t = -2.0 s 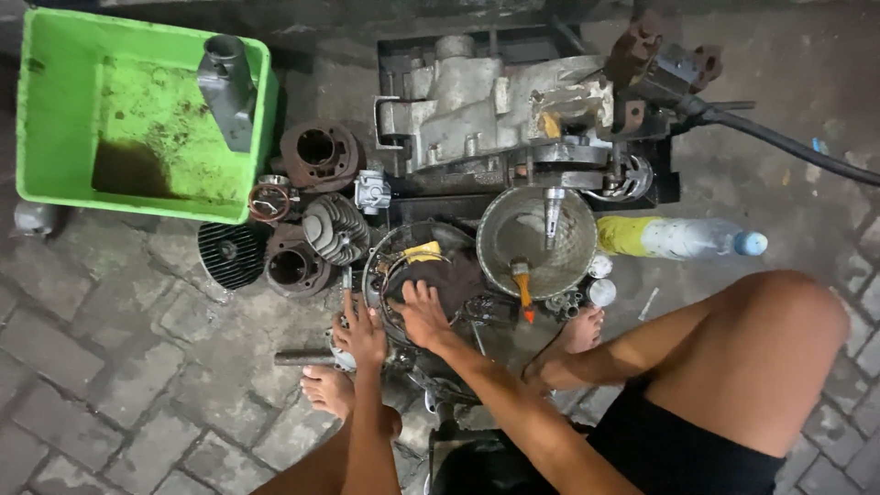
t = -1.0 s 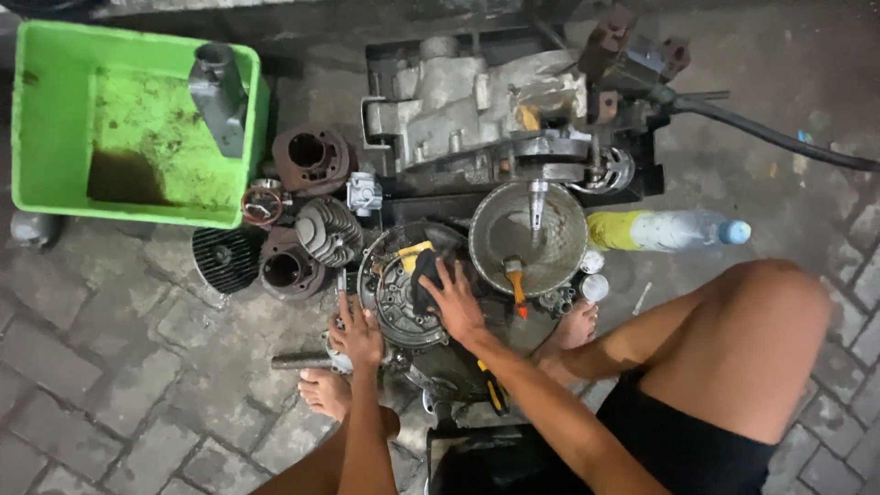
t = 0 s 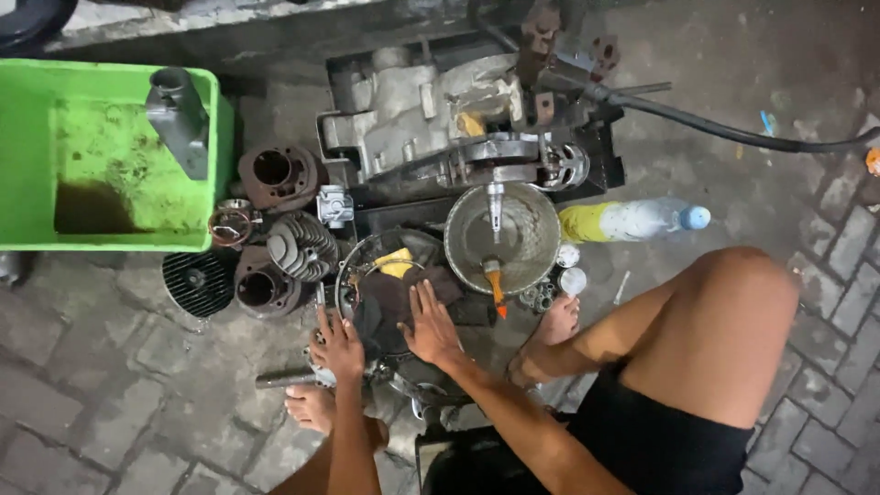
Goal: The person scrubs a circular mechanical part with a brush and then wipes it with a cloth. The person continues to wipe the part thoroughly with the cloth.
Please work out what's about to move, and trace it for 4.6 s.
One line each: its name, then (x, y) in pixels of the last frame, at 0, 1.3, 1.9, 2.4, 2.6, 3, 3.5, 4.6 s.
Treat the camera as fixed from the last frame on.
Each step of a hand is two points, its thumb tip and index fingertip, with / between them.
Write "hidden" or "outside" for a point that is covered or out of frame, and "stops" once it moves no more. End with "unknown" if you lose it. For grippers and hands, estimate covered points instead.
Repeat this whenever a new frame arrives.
left hand: (345, 324)/(335, 314) (349, 320)/(329, 312) (374, 337)/(360, 319) (350, 339)/(331, 332) (358, 336)/(331, 325) (370, 325)/(355, 313) (380, 336)/(354, 309) (360, 334)/(350, 334)
right hand: (399, 324)/(414, 290) (411, 336)/(404, 313) (412, 335)/(414, 311) (418, 322)/(417, 294) (424, 300)/(421, 278) (415, 328)/(425, 280) (421, 324)/(429, 280) (421, 359)/(422, 327)

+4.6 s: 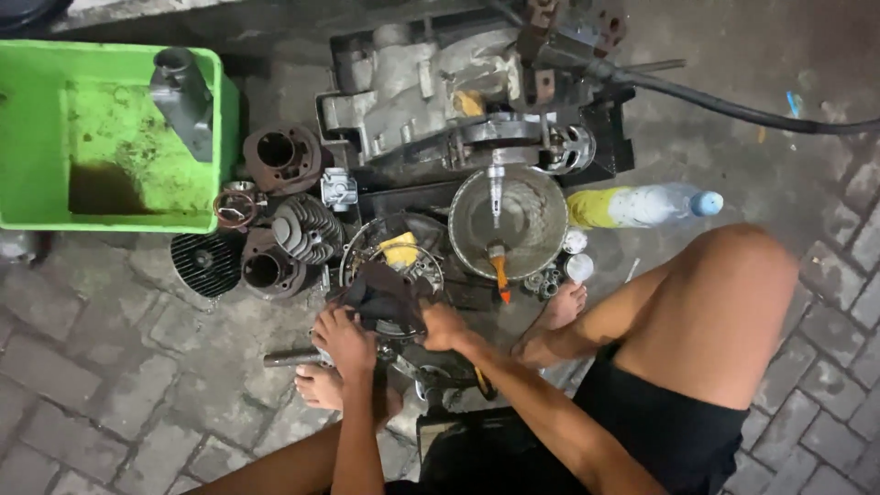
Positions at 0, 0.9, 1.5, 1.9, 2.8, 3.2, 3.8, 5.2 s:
dark brown-black cloth: (381, 298) (388, 310) (387, 307) (384, 304) (393, 295) (394, 292) (397, 292) (396, 309)
left hand: (361, 319)/(350, 318) (370, 323)/(364, 322) (373, 325)/(369, 323) (372, 325)/(369, 325) (376, 323)/(370, 321) (375, 321)/(370, 320) (377, 321)/(372, 322) (359, 327)/(364, 325)
right hand: (421, 344)/(423, 312) (428, 329)/(428, 309) (415, 339)/(423, 312) (425, 331)/(419, 308) (437, 298)/(418, 287) (442, 310)/(430, 291) (451, 317)/(441, 292) (430, 340)/(427, 311)

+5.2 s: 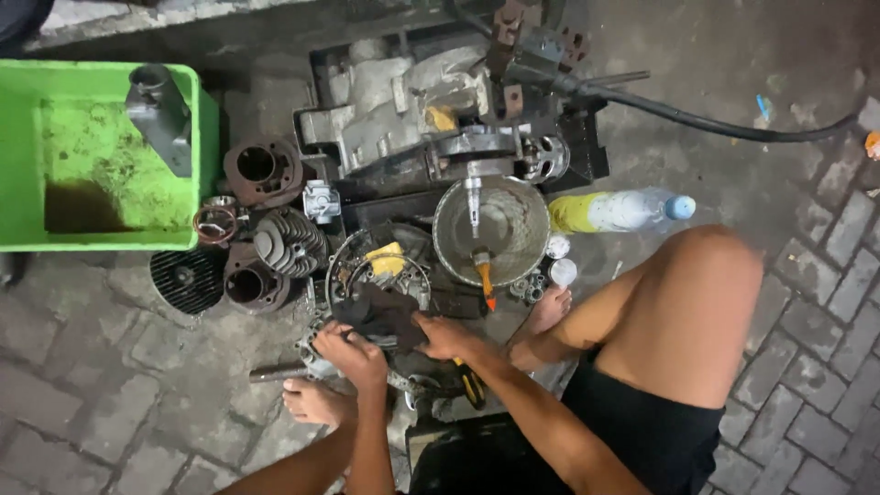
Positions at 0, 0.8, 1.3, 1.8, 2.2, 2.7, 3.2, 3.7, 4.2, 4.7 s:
dark brown-black cloth: (382, 315) (372, 316) (371, 316) (371, 317) (367, 315) (346, 272) (356, 274) (364, 296) (324, 312) (362, 321)
left hand: (345, 333)/(350, 331) (330, 333)/(332, 333) (333, 334)/(334, 331) (330, 333)/(333, 332) (325, 336)/(329, 333) (307, 331)/(308, 328) (304, 333)/(316, 333) (303, 335)/(314, 333) (270, 339)/(272, 333) (320, 319)/(321, 316)
right hand: (418, 344)/(414, 316) (404, 359)/(405, 342) (406, 347)/(401, 326) (419, 338)/(419, 337) (400, 333)/(399, 325) (379, 288)/(381, 270) (404, 301)/(410, 305) (374, 340)/(369, 302) (334, 344)/(329, 300) (382, 346)/(393, 338)

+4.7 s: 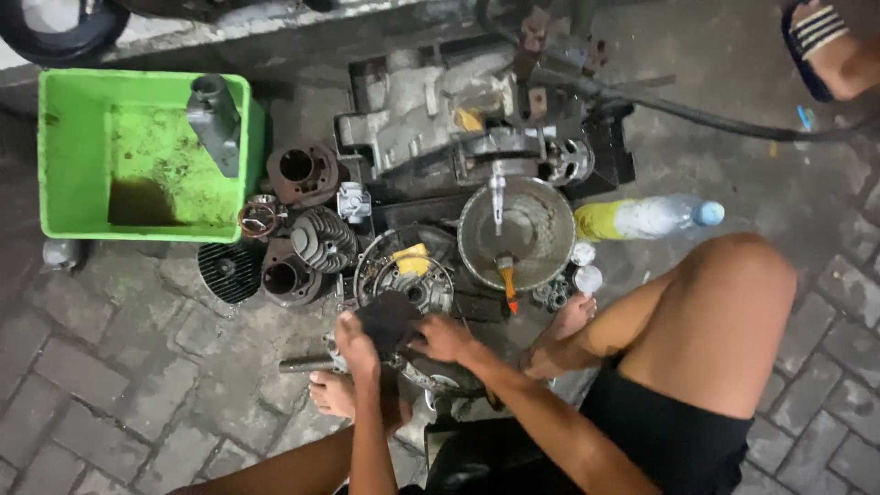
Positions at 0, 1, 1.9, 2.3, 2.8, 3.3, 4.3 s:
dark brown-black cloth: (388, 322) (352, 314) (387, 294) (383, 297) (383, 293) (380, 299) (395, 337)
left hand: (349, 318)/(349, 316) (336, 303)/(335, 323) (365, 310)/(364, 323) (370, 303)/(369, 317) (369, 306)/(362, 318) (349, 312)/(345, 320) (364, 321)/(359, 325)
right hand: (406, 347)/(416, 340) (390, 302)/(380, 270) (404, 289)/(413, 274) (396, 296)/(398, 269) (403, 290)/(415, 290) (399, 297)/(407, 301) (419, 342)/(431, 339)

